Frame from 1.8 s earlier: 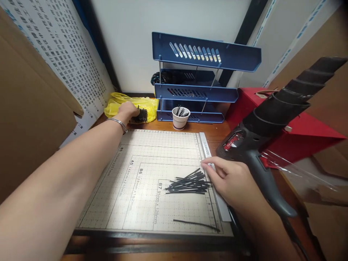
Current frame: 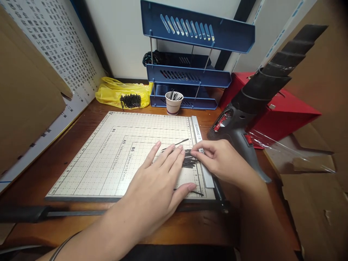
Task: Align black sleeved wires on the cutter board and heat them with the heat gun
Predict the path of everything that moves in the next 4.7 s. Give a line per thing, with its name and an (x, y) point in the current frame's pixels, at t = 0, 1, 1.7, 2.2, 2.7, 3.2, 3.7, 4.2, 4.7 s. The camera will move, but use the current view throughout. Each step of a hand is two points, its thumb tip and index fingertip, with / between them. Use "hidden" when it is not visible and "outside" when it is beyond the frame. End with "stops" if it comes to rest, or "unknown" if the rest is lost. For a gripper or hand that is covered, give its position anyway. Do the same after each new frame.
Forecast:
bunch of black sleeved wires: (188, 159) (183, 158) (183, 158) (184, 158) (178, 159) (178, 160) (178, 160) (178, 160) (181, 160)
short black sleeved wire: (176, 144) (176, 144) (176, 144) (176, 144) (176, 144) (176, 144) (176, 144) (183, 139) hidden
short black sleeved wire: hidden hidden hidden hidden hidden (177, 153) (171, 130) hidden hidden
left hand: (197, 184)/(187, 152) (194, 186)/(188, 159) (196, 187)/(191, 161) (194, 189)/(191, 162) (157, 173)/(160, 169) (177, 157)/(174, 148) (182, 127)/(180, 129) (183, 139)/(185, 140) (185, 146)/(185, 149)
right hand: (194, 153)/(191, 156) (195, 157)/(194, 161) (195, 156)/(193, 160) (197, 163)/(196, 167) (196, 165)/(195, 170) (190, 154)/(192, 159) (195, 141)/(194, 140) (195, 146)/(193, 148) (195, 150)/(194, 153)

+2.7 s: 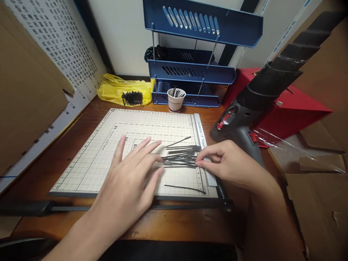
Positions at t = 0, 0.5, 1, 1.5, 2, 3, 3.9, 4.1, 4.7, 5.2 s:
bunch of black sleeved wires: (181, 157) (180, 158) (180, 158) (180, 158) (183, 157) (189, 157) (190, 157) (190, 157) (192, 157) (193, 158)
short black sleeved wire: (178, 141) (178, 141) (178, 141) (186, 136) hidden hidden hidden hidden hidden hidden
short black sleeved wire: hidden (180, 151) (174, 127) hidden hidden hidden hidden hidden hidden hidden
left hand: (159, 170)/(162, 166) (180, 154)/(177, 145) (186, 124)/(183, 126) (185, 137)/(187, 138) (187, 144)/(187, 147) (185, 151)/(186, 155) (184, 156)/(184, 160) (186, 156)/(185, 161) (187, 158)/(188, 162) (194, 157)/(192, 161)
right hand: (198, 163)/(198, 168) (193, 151)/(194, 157) (198, 139)/(197, 137) (198, 144)/(196, 146) (198, 148)/(196, 151) (199, 151)/(198, 156) (202, 161)/(200, 165) (200, 158)/(198, 163) (199, 156)/(195, 161) (202, 159)/(198, 163)

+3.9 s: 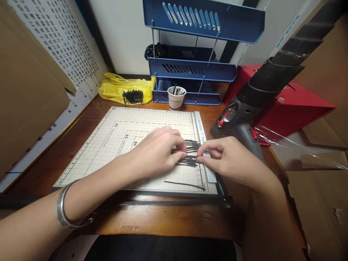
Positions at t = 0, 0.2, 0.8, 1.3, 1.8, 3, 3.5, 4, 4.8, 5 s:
left hand: (184, 152)/(184, 157) (186, 152)/(185, 158) (187, 155)/(187, 159) (193, 154)/(191, 158) (189, 153)/(188, 157) (193, 155)/(191, 158) (185, 157)/(185, 162) (183, 159)/(184, 163) (189, 160)/(189, 164) (186, 162)/(186, 167)

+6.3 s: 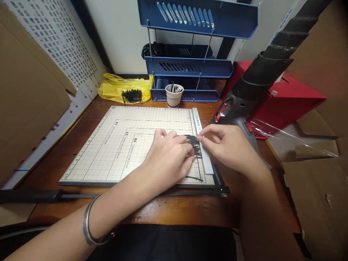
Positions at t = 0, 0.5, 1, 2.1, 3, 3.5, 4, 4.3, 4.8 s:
left hand: (194, 155)/(188, 159) (182, 133)/(183, 137) (187, 133)/(188, 136) (188, 134)/(188, 139) (188, 136)/(188, 140) (188, 139)/(190, 145) (187, 143)/(188, 149) (188, 143)/(188, 149) (190, 145)/(191, 150)
right hand: (199, 137)/(199, 140) (198, 132)/(195, 137) (199, 131)/(198, 138) (204, 121)/(196, 134) (200, 123)/(197, 138) (199, 124)/(198, 140) stops

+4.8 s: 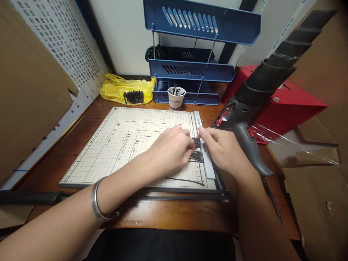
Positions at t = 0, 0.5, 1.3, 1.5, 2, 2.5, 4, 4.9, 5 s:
left hand: (192, 149)/(193, 154) (193, 149)/(194, 154) (193, 154)/(191, 158) (195, 153)/(191, 159) (197, 154)/(195, 157) (191, 140)/(191, 146) (191, 151)/(188, 152) (192, 145)/(190, 151) (190, 144)/(189, 147)
right hand: (200, 129)/(200, 143) (198, 129)/(208, 147) (197, 130)/(209, 147) (197, 130)/(210, 147) (200, 130)/(206, 146) (201, 131)/(203, 145) (200, 138)/(197, 140) stops

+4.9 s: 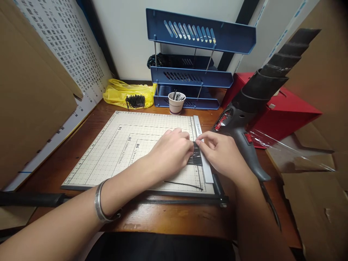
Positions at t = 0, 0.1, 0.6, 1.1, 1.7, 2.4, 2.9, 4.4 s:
bunch of black sleeved wires: (195, 154) (193, 155) (191, 154) (192, 154) (192, 153) (191, 152) (191, 152) (182, 153)
left hand: (191, 150)/(189, 155) (189, 148)/(188, 151) (188, 165)/(184, 138) (191, 161)/(186, 139) (192, 162)/(189, 141) (190, 161)/(188, 142) (191, 161)/(189, 142) (181, 178)/(184, 180)
right hand: (199, 142)/(197, 144) (198, 141)/(196, 143) (195, 142)/(192, 145) (194, 143)/(192, 146) (200, 162)/(195, 148) (196, 162)/(192, 142) (195, 158)/(194, 142) (205, 191)/(202, 193)

